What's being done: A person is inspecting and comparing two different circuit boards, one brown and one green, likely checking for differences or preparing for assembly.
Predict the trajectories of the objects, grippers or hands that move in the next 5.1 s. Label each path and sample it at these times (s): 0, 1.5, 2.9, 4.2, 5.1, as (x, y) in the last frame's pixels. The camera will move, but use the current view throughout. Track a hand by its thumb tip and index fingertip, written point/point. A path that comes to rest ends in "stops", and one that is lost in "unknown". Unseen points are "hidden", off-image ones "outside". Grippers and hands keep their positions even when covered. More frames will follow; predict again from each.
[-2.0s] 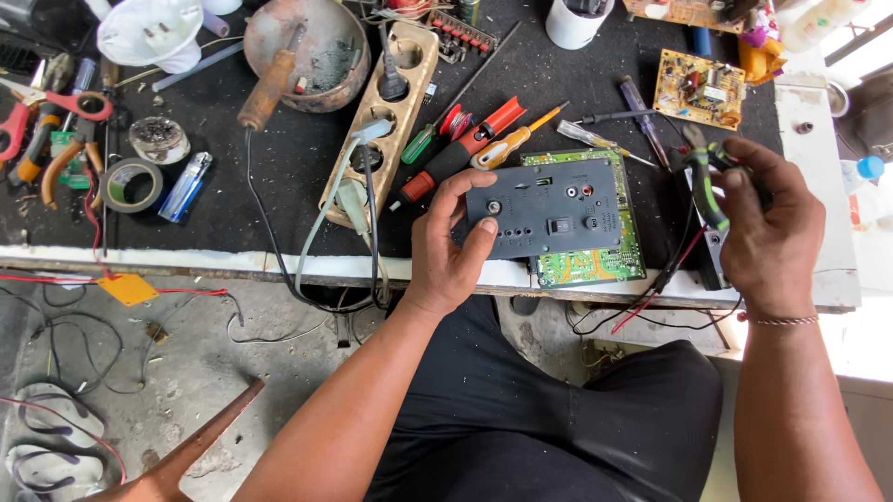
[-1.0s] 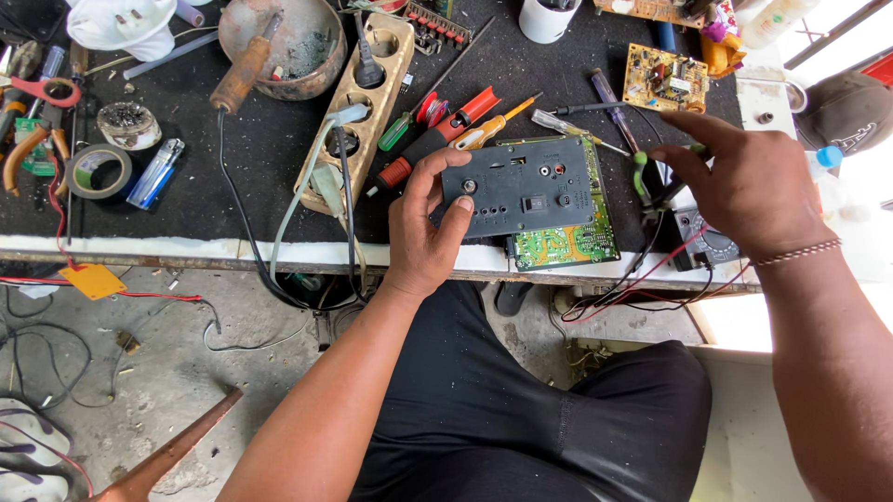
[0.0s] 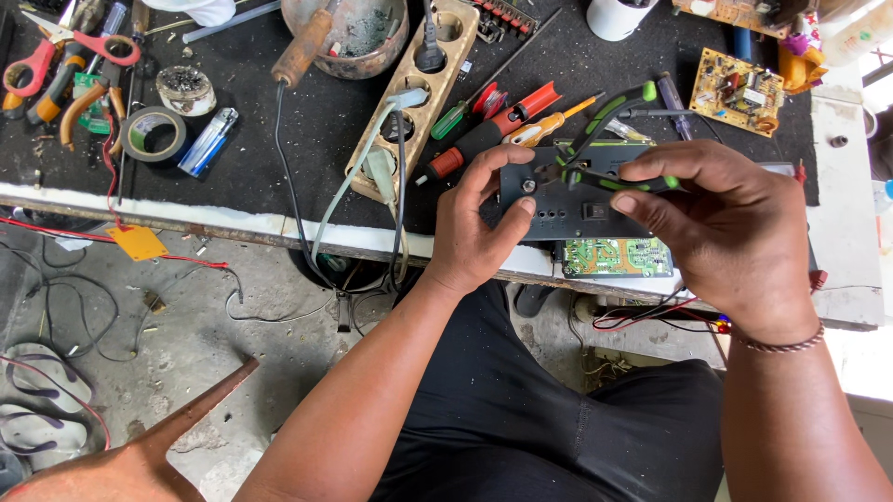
green and black pliers: (593, 151) (546, 146) (554, 136) (537, 141) (504, 182)
left hand: (526, 201)/(530, 158) (529, 193)/(536, 163) (515, 193)/(535, 160) (514, 197)/(531, 159) (514, 210)/(551, 183)
right hand: (619, 203)/(631, 175) (564, 154)/(556, 70) (581, 125)/(564, 70) (570, 151)/(537, 98) (530, 171)/(474, 181)

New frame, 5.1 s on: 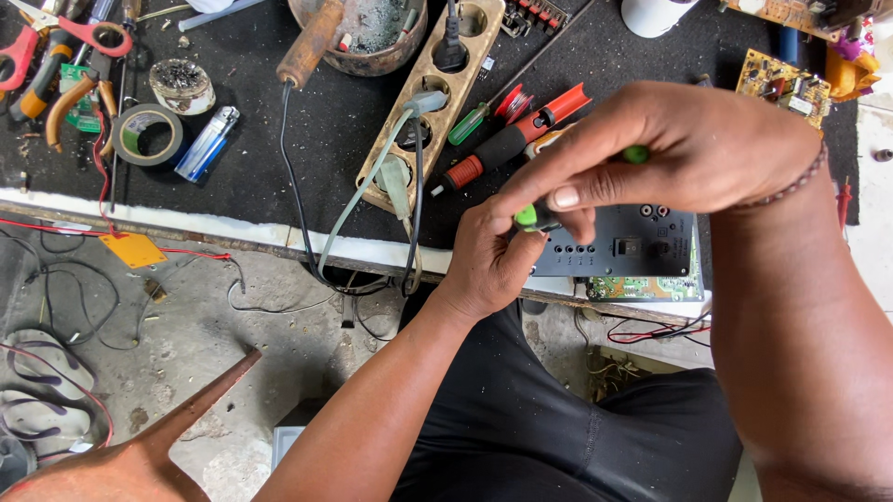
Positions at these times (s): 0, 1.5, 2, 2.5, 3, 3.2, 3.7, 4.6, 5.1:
green and black pliers: (537, 216) (596, 182) (593, 173) (592, 176) (565, 194) (632, 144) (623, 177) (618, 191) (620, 195)
black plastic faceplate: (614, 240) (583, 244) (575, 248) (575, 241) (613, 240) (610, 230) (588, 243) stops
left hand: (539, 235)/(581, 207) (536, 220)/(568, 182) (537, 222)/(567, 181) (537, 219)/(567, 180) (540, 225)/(551, 197) (540, 221)/(574, 192) (541, 217)/(573, 185) (539, 220)/(576, 188) (537, 226)/(576, 187)
right hand: (568, 206)/(502, 213) (627, 201)/(637, 123) (605, 212)/(625, 121) (619, 187)/(609, 128) (589, 197)/(535, 182) (666, 138)/(620, 90) (653, 188)/(692, 104) (659, 201)/(709, 130) (676, 195)/(718, 130)

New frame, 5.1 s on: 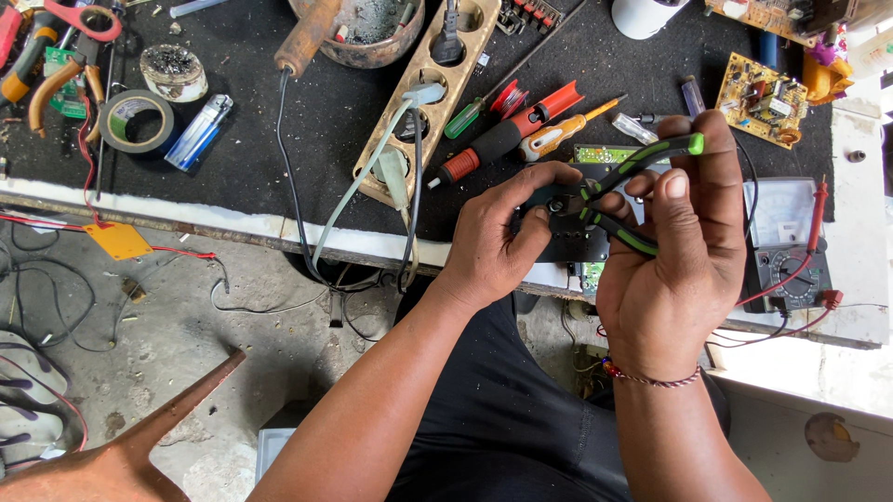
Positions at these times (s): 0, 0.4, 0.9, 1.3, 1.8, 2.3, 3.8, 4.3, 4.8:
green and black pliers: (614, 190) (614, 191) (608, 181) (551, 170) (713, 150) (685, 162) stops
black plastic faceplate: (580, 231) (580, 230) (580, 231) (605, 227) (608, 210) (608, 207) (713, 314) (718, 319) (706, 311)
small metal nut: (555, 206) (556, 206) (556, 207) (556, 204) (556, 201) (554, 198) (628, 321) stops
left hand: (536, 217)/(575, 178) (536, 217)/(574, 179) (534, 220)/(574, 178) (536, 207)/(554, 181) (553, 213)/(570, 172) (548, 211)/(569, 169) (625, 329)/(633, 310) (621, 336)/(617, 321) (619, 325)/(608, 315)
right hand: (674, 184)/(713, 122) (667, 188)/(707, 127) (659, 181)/(688, 121) (597, 169)/(552, 140) (723, 71)/(696, 89) (733, 160)/(735, 132) (647, 316)/(705, 284) (637, 312)/(681, 296) (638, 316)/(669, 315)

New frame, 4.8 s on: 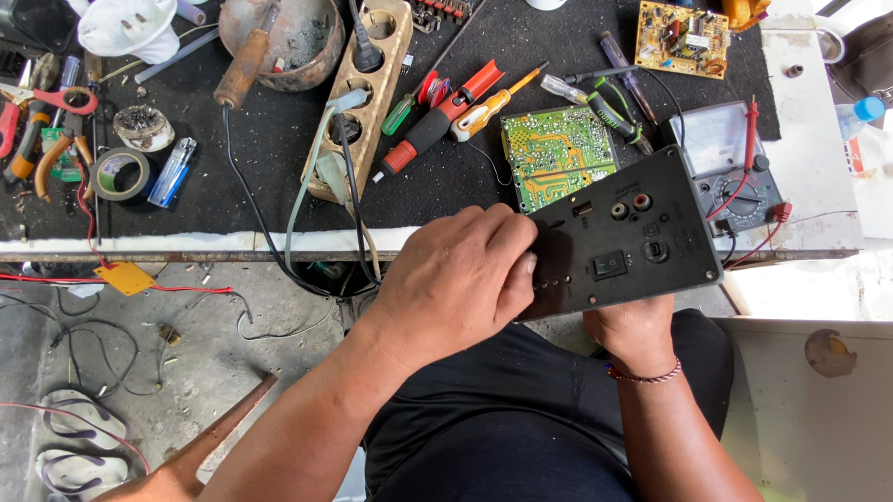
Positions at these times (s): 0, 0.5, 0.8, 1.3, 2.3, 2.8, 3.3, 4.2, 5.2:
black plastic faceplate: (617, 237) (617, 234) (621, 236) (616, 231) (617, 221) (625, 217) (620, 214) (631, 202) (622, 212)
small metal nut: (528, 255) (530, 253) (531, 252) hidden hidden (533, 239) (537, 237) (543, 235) hidden
left hand: (527, 260)/(515, 253) (528, 258)/(523, 252) (530, 262)/(518, 246) (539, 246)/(512, 249) (537, 236)/(523, 241) (549, 242)/(528, 227) (543, 229)/(525, 239) (534, 242)/(559, 215) (528, 257)/(535, 241)
right hand: (577, 258)/(601, 252) (588, 259)/(600, 267) (583, 259)/(602, 275) (579, 262)/(591, 277) (569, 252)/(578, 230) (576, 252)/(585, 227) (574, 257)/(583, 232) (582, 247)/(595, 228) (574, 275)/(591, 240)

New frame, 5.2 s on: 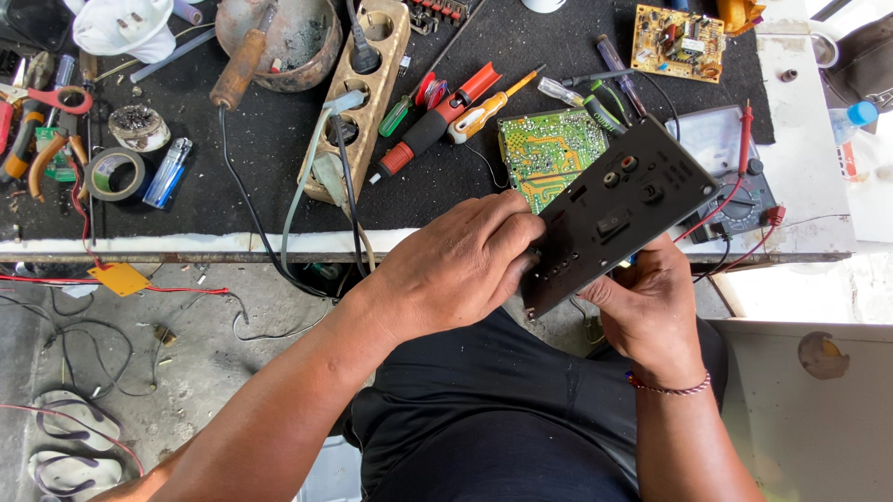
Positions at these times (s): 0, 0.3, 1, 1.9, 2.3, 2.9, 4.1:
black plastic faceplate: (618, 215) (610, 219) (604, 213) (689, 186) (669, 182) (512, 131) (573, 192)
brown circuit board: hidden (630, 254) (639, 232) (708, 219) (680, 221) (659, 197) (594, 130)
left hand: (525, 260)/(532, 243) (530, 267)/(530, 250) (532, 237)/(514, 248) (544, 105)/(520, 108) (594, 232)/(592, 154) (478, 198)/(529, 176) (444, 161)/(540, 215)
right hand: (571, 278)/(588, 242) (563, 279)/(585, 241) (557, 271)/(583, 235) (635, 242)/(647, 233) (617, 246)/(632, 225) (615, 239)/(624, 217) (615, 198)/(609, 175)

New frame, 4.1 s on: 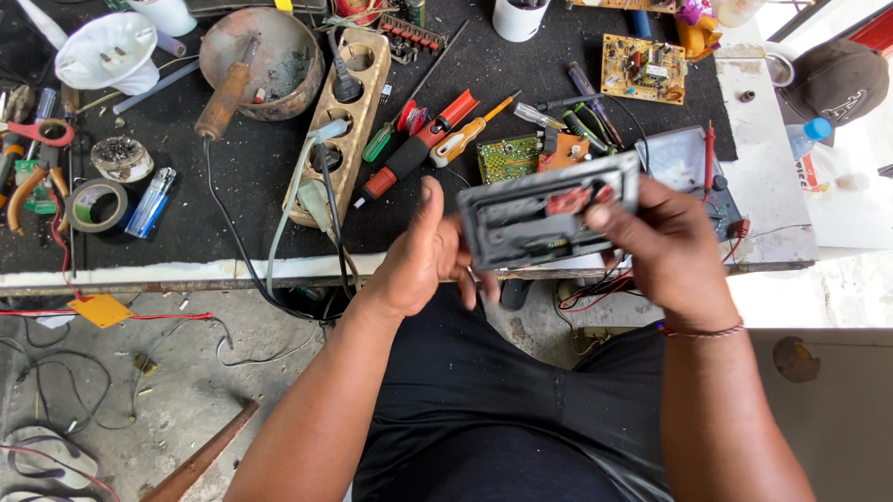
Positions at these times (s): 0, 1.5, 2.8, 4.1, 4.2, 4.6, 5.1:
black plastic faceplate: (548, 212) (600, 64) stops
brown circuit board: (565, 153) (563, 173) (462, 166) (471, 191) (471, 191) (475, 190) (486, 181)
purple screwdriver: (593, 102) (593, 102) hidden hidden hidden hidden (626, 109)
left hand: (424, 187)/(519, 235) (479, 199)/(474, 196) (452, 192)/(448, 172) (454, 192)/(451, 181) (454, 193)/(451, 179) (459, 196)/(452, 180) (466, 204)/(464, 171)
right hand: (588, 216)/(582, 194) (583, 201)/(597, 149) (602, 165)/(601, 131) (614, 124)/(636, 132) (610, 131)/(620, 135) (611, 125)/(626, 131) (660, 101)/(664, 98)

